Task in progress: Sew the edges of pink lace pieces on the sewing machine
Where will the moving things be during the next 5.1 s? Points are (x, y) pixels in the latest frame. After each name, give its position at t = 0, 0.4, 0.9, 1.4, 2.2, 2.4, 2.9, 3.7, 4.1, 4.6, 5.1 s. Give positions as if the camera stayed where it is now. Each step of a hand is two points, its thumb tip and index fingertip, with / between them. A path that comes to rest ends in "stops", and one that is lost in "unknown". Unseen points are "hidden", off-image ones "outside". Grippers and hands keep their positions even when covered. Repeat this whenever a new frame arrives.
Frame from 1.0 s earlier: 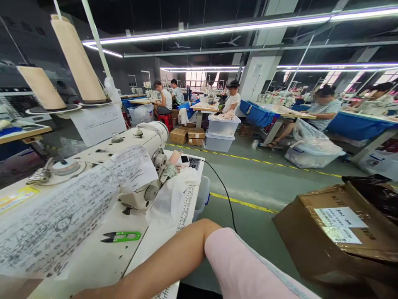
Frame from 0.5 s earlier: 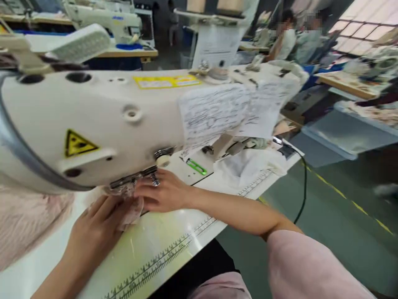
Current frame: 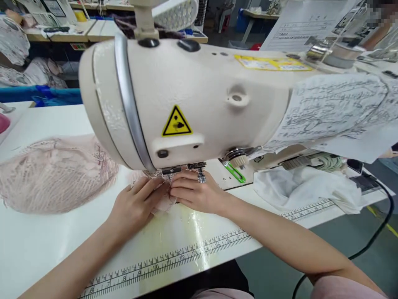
pink lace piece: (155, 195) (155, 194) (154, 196) (153, 195) (158, 189) (160, 189) (161, 188) (153, 195) (153, 196) (155, 191) (157, 191)
left hand: (154, 193)/(167, 184) (154, 193)/(169, 178) (151, 192)/(166, 178) (149, 191)/(165, 175) (158, 192)/(167, 173) (160, 190)/(167, 173) (161, 189)/(170, 172) (154, 193)/(167, 179) (155, 193)/(163, 177) (159, 193)/(165, 176) (161, 197)/(167, 178)
right hand: (178, 188)/(173, 193) (179, 186)/(175, 195) (172, 192)/(168, 197) (174, 187)/(169, 193) (178, 179)/(176, 186) (179, 179)/(176, 183) (182, 175)/(180, 179) (174, 182)/(168, 188) (171, 186)/(165, 191) (176, 180)/(174, 188) (176, 181)/(174, 182)

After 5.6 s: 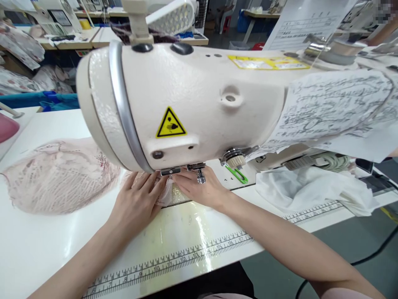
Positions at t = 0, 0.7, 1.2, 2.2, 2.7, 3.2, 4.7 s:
pink lace piece: (159, 191) (152, 186) (149, 190) (153, 197) (155, 197) (157, 194) (152, 183)
left hand: (159, 195)/(168, 176) (151, 190)/(161, 183) (150, 195)/(163, 188) (155, 203)/(165, 181) (156, 202)/(167, 179) (164, 203)/(169, 178) (158, 192)/(163, 187)
right hand: (177, 177)/(177, 179) (179, 180)/(172, 185) (172, 187)/(168, 192) (160, 211)/(161, 211) (161, 209)/(166, 210) (173, 194)/(169, 200) (170, 192)/(166, 196)

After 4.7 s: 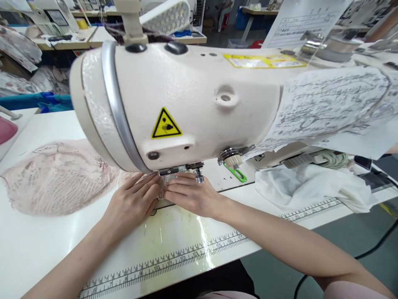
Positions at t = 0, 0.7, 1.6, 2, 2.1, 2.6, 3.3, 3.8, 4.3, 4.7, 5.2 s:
pink lace piece: (152, 183) (148, 180) (140, 179) (135, 177) (134, 177) (135, 177) (131, 174) (128, 170) hidden hidden hidden
pink lace piece: (59, 178) (59, 178) (59, 178) (59, 178) (59, 178) (59, 178) (59, 178) (59, 178) (59, 178) (73, 175) (96, 204)
left hand: (157, 192)/(162, 187) (157, 190)/(159, 180) (159, 190)/(166, 176) (156, 191)/(167, 180) (156, 192)/(166, 180) (163, 191)/(166, 177) (163, 189)/(164, 173) (157, 185)/(158, 174) unknown
right hand: (170, 192)/(166, 195) (177, 181)/(170, 187) (178, 177)/(169, 174) (184, 173)/(170, 170) (180, 177)/(169, 172) (171, 187)/(166, 178) (171, 185)/(166, 173) unknown

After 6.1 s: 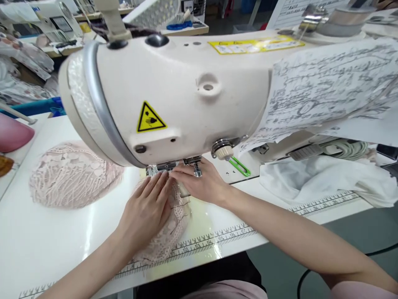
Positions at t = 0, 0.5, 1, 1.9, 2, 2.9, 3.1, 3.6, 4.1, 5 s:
pink lace piece: (161, 218) (163, 212) (162, 209) (152, 197) (152, 200) (152, 192) (153, 193) (155, 188) (155, 187) (152, 186)
left hand: (169, 199)/(172, 177) (167, 190)/(170, 171) (168, 189)/(171, 171) (167, 237)/(175, 228) (161, 254)/(169, 244) (146, 239)/(157, 232) (144, 235)/(147, 224) (158, 200)/(170, 199) (159, 197)/(167, 198) (161, 199)/(169, 189)
right hand: (182, 173)/(172, 174) (181, 172)/(167, 169) (179, 171)/(170, 173) (186, 179)/(181, 190) (185, 182)/(181, 193) (185, 191)/(181, 196) (177, 212)/(181, 198) (180, 192)/(181, 195) (178, 192)/(177, 198) (175, 191)/(172, 194)

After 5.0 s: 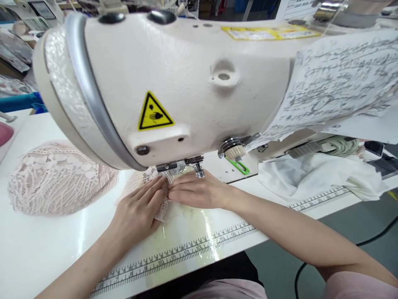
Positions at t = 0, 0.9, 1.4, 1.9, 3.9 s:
pink lace piece: (149, 188) (155, 185) (144, 187) (142, 183) (143, 181)
left hand: (160, 202)/(168, 190) (168, 200)/(172, 189) (158, 202)/(164, 194) (153, 195)/(158, 192) (163, 196)/(170, 182)
right hand: (175, 192)/(171, 195) (180, 180)/(174, 182) (175, 188)/(173, 194) (172, 187)/(167, 194) unknown

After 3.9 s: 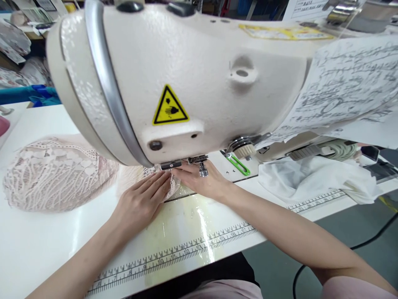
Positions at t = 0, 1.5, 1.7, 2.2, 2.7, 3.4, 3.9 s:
left hand: (164, 194)/(171, 181) (152, 190)/(165, 177) (151, 189)/(163, 175) (160, 190)/(163, 174) (164, 190)/(165, 173) (166, 190)/(169, 173) (160, 189)/(167, 179)

